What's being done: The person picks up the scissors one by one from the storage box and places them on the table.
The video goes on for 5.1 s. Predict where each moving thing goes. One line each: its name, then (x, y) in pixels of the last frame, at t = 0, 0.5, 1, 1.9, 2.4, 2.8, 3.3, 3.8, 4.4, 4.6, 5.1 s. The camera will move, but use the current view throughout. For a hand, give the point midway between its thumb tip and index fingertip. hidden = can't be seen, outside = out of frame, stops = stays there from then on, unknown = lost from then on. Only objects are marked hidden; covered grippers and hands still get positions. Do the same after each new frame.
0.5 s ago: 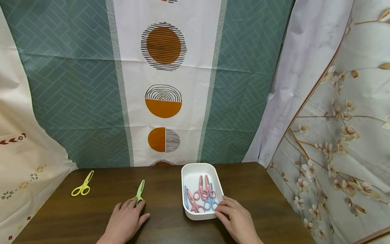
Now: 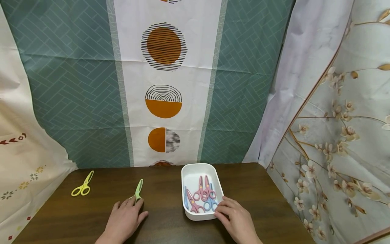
green scissors: (138, 192) (132, 190) (126, 187) (117, 183) (112, 181) (108, 180) (106, 179) stops
left hand: (143, 209) (139, 205) (133, 201) (123, 194) (118, 192) (115, 190) (112, 189) stops

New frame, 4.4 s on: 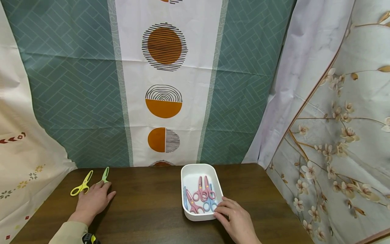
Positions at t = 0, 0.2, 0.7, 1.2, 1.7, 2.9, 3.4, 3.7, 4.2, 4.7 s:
left hand: (110, 189) (110, 189) (110, 188) (113, 187) (127, 188) (155, 196) (163, 198) (170, 199) (183, 202) (192, 203)

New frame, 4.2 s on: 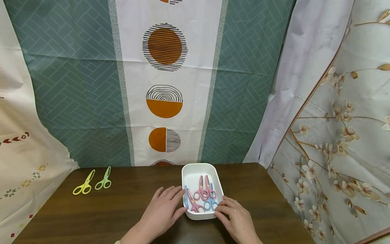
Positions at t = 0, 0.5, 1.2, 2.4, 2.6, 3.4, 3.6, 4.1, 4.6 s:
left hand: (184, 201) (193, 202) (198, 200) (197, 205) stops

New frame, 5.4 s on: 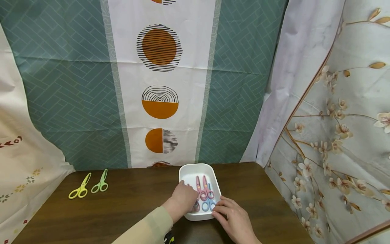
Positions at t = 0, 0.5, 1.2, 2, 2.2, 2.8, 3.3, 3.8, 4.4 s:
light blue scissors: (187, 195) (189, 193) (189, 191) (190, 185) (188, 183) (178, 183) (167, 188) (161, 196) (157, 200)
left hand: (190, 205) (192, 203) (196, 203) (196, 198) (193, 194) (182, 196) (172, 202) (165, 209) (161, 215)

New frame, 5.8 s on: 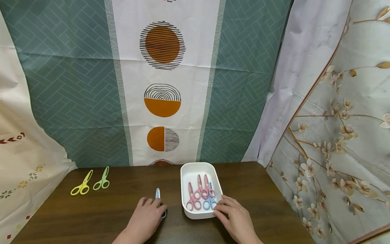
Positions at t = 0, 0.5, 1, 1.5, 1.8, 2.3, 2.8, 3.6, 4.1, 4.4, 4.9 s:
light blue scissors: (158, 201) (158, 202) (157, 201) (155, 199) (155, 197) (151, 193) (148, 190) (141, 185) (135, 182) (134, 181) (130, 178)
left hand: (162, 215) (165, 220) (166, 219) (164, 215) (163, 213) (159, 208) (154, 204) (147, 198) (142, 194) (140, 192) (136, 189)

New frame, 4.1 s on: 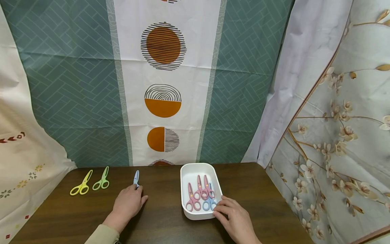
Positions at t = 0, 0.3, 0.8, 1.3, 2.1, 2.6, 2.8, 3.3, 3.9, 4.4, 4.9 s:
light blue scissors: (135, 182) (134, 181) (129, 178) (126, 177) (123, 176) (121, 176) (120, 176) stops
left hand: (142, 194) (140, 192) (136, 190) (132, 188) (128, 186) (126, 187) stops

